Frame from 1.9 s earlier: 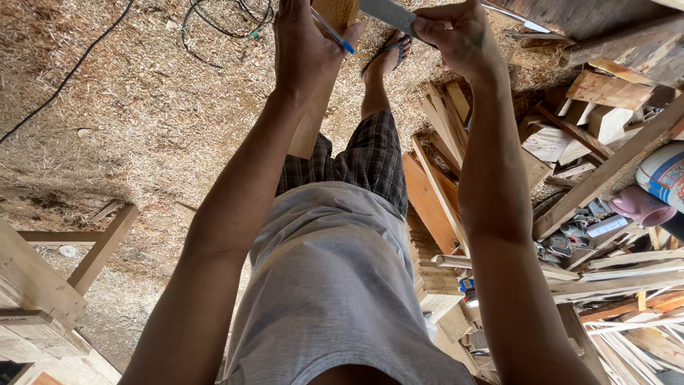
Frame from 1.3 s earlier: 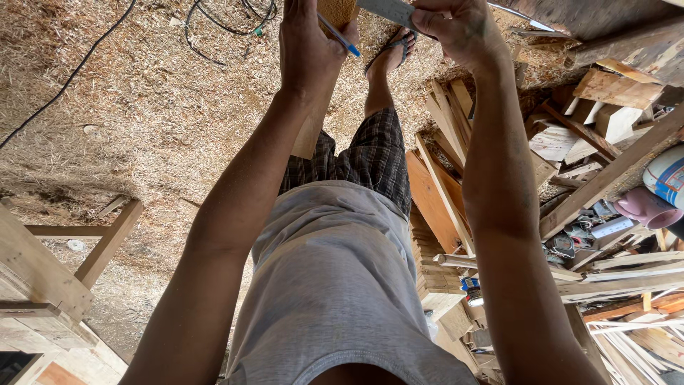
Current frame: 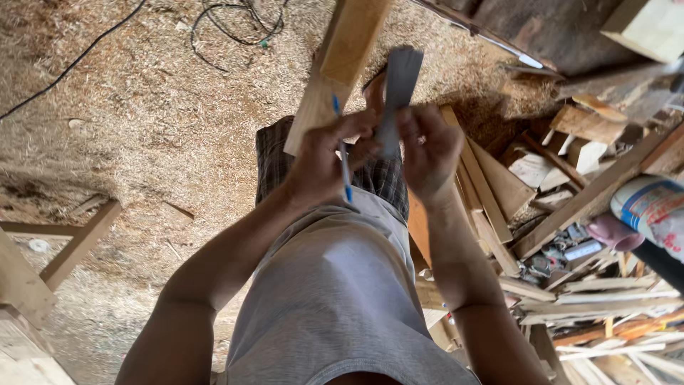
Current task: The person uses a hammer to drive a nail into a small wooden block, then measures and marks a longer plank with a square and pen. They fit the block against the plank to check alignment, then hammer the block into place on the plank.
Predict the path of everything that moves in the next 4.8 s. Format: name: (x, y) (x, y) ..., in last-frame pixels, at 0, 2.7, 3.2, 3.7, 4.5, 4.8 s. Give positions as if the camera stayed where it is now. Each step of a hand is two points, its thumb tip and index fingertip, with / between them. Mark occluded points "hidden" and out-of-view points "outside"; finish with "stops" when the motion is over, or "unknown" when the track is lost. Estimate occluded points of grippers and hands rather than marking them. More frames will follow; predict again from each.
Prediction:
blue ballpoint pen: (343, 150) hidden hidden hidden (322, 79) (328, 76)
metal try square: (397, 102) hidden hidden hidden (413, 111) (403, 103)
long notched wooden plank: (342, 66) (337, 89) (336, 91) (342, 75) (347, 70) (351, 68)
right hand: (405, 114)/(394, 124) (362, 82)/(391, 48) (361, 82)/(389, 48) (383, 92)/(394, 73) (407, 102)/(401, 85) (398, 96)/(387, 83)

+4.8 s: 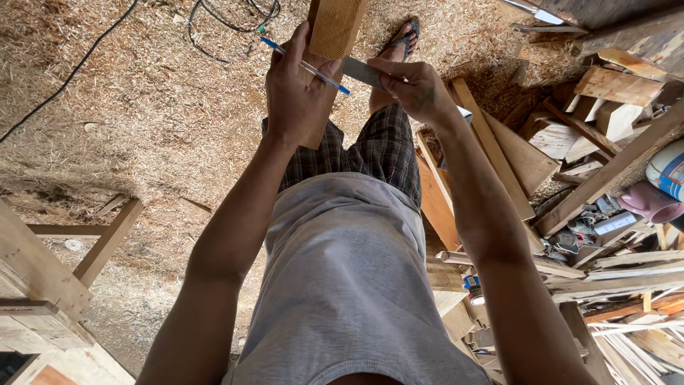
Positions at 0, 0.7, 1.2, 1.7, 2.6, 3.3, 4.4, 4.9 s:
blue ballpoint pen: (306, 65) (309, 63) (309, 64) (310, 65) (310, 65) (323, 30) (334, 20) (335, 22)
metal try square: (390, 83) (383, 73) (380, 71) (381, 71) (378, 70) (381, 74) (400, 11) (399, 10)
long notched wooden plank: (330, 53) (330, 51) (329, 50) (329, 50) (329, 50) (337, 51) (337, 22) (338, 20)
left hand: (334, 62)/(305, 23) (341, 59)/(309, 24) (340, 57)/(310, 25) (343, 60)/(307, 23) (343, 62)/(308, 24) (361, 27)/outside (358, 8)/outside (356, 14)/outside
right hand: (384, 76)/(371, 64) (380, 69)/(363, 56) (380, 69)/(358, 53) (378, 68)/(356, 51) (377, 69)/(355, 51) (377, 67)/(357, 51) (406, 2)/(406, 16) outside/(406, 14)

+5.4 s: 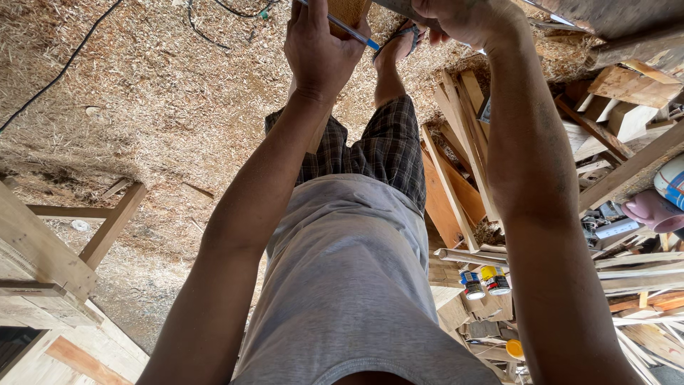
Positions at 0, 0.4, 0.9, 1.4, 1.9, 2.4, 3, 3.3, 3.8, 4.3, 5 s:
blue ballpoint pen: (341, 25) (342, 25) (341, 25) (340, 32) (344, 18) (356, 19) (357, 18) (348, 20) (346, 22) (342, 22) (338, 23)
metal try square: (410, 10) (411, 10) (410, 10) (407, 10) (399, 58) (387, 69) (385, 69) (406, 17) (424, 10) (422, 10) (411, 1)
long notched wooden plank: (343, 24) (344, 23) (343, 22) (349, 32) (337, 83) (337, 83) (337, 83) (337, 83) (337, 83) (337, 83) (341, 54)
left hand: (362, 14)/outside (364, 15)/outside (364, 15)/outside outside outside/(342, 17) outside/(338, 25) outside/(341, 21) outside/(343, 16) outside/(342, 10) outside/(340, 9) outside
right hand: outside/(418, 11) outside/(418, 12) outside/(418, 10) (417, 0)/(419, 13) (404, 55)/(381, 38) (384, 64)/(359, 43) (387, 66)/(358, 43) (418, 17)/(405, 14) outside/(432, 19) outside/(426, 12) outside/(423, 12)

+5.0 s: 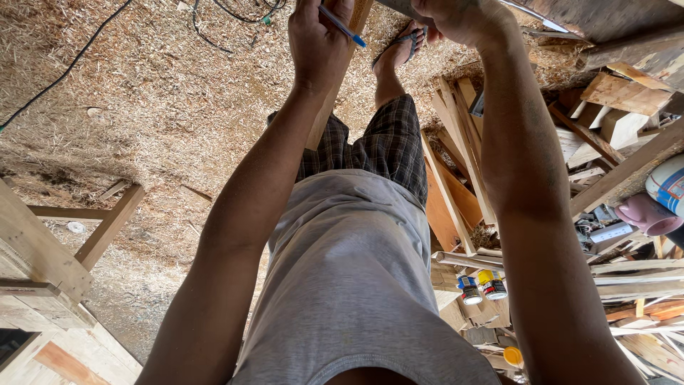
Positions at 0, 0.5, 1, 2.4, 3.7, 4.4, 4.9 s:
blue ballpoint pen: (340, 26) (323, 33) (308, 25) (285, 78) (310, 64) stops
metal try square: (408, 9) outside hidden hidden hidden hidden hidden
long notched wooden plank: (344, 53) (346, 35) (329, 5) (326, 80) stops
left hand: outside (345, 5)/outside (327, 5)/outside (304, 67)/(292, 46) (335, 59)/(319, 30) (336, 58)/(319, 31) (328, 57)/(320, 36)
right hand: (417, 0)/(420, 19) outside outside (358, 2)/outside (361, 9)/outside stops

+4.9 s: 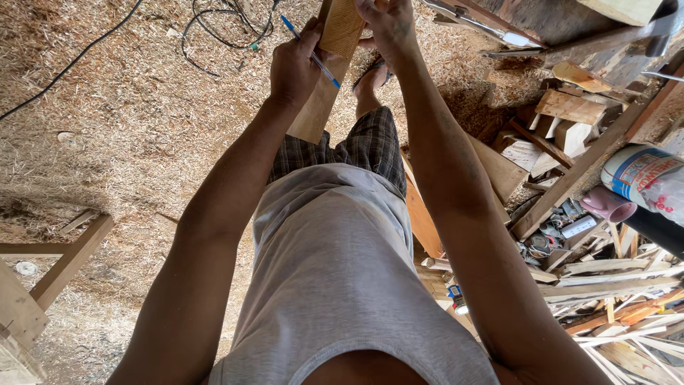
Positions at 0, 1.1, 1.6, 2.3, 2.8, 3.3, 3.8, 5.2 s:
blue ballpoint pen: (312, 52) (310, 9) outside (323, 3) (324, 6) (325, 8) stops
metal try square: hidden hidden hidden (400, 26) (398, 23) (392, 13) stops
long notched wooden plank: (333, 56) outside outside (335, 6) (338, 9) stops
left hand: (327, 47)/(320, 26) outside outside (353, 7)/outside (351, 12)/outside (355, 13)/outside (353, 14)/outside (354, 12)/outside
right hand: (361, 0)/outside outside outside (409, 29)/(398, 23) (402, 22)/(390, 17) (389, 3)/outside stops

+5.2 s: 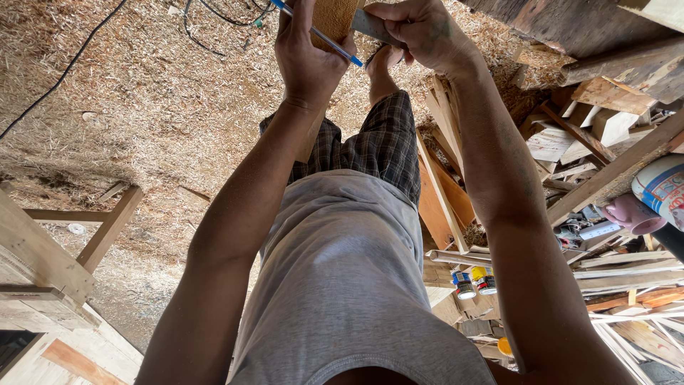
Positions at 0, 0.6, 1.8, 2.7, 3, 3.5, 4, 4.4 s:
blue ballpoint pen: (316, 32) (321, 33) (334, 32) (336, 37) (315, 18) (305, 31) (309, 25) (287, 27)
metal try square: (389, 32) (390, 32) (373, 90) (372, 96) (448, 74) outside outside outside
long notched wooden plank: (331, 28) (332, 28) (320, 99) (327, 91) (334, 12) (325, 16) stops
left hand: (350, 26)/outside (351, 29)/outside (337, 5)/(326, 14) (338, 7)/outside (335, 8)/outside (327, 16)/outside (328, 9)/outside (296, 21)/outside
right hand: (391, 18)/(368, 11) (393, 18)/(369, 12) (367, 77)/(345, 68) (365, 82)/(344, 71) (402, 50)/(382, 45) outside/(442, 2) (333, 21)/(336, 13) (332, 4)/(341, 1)

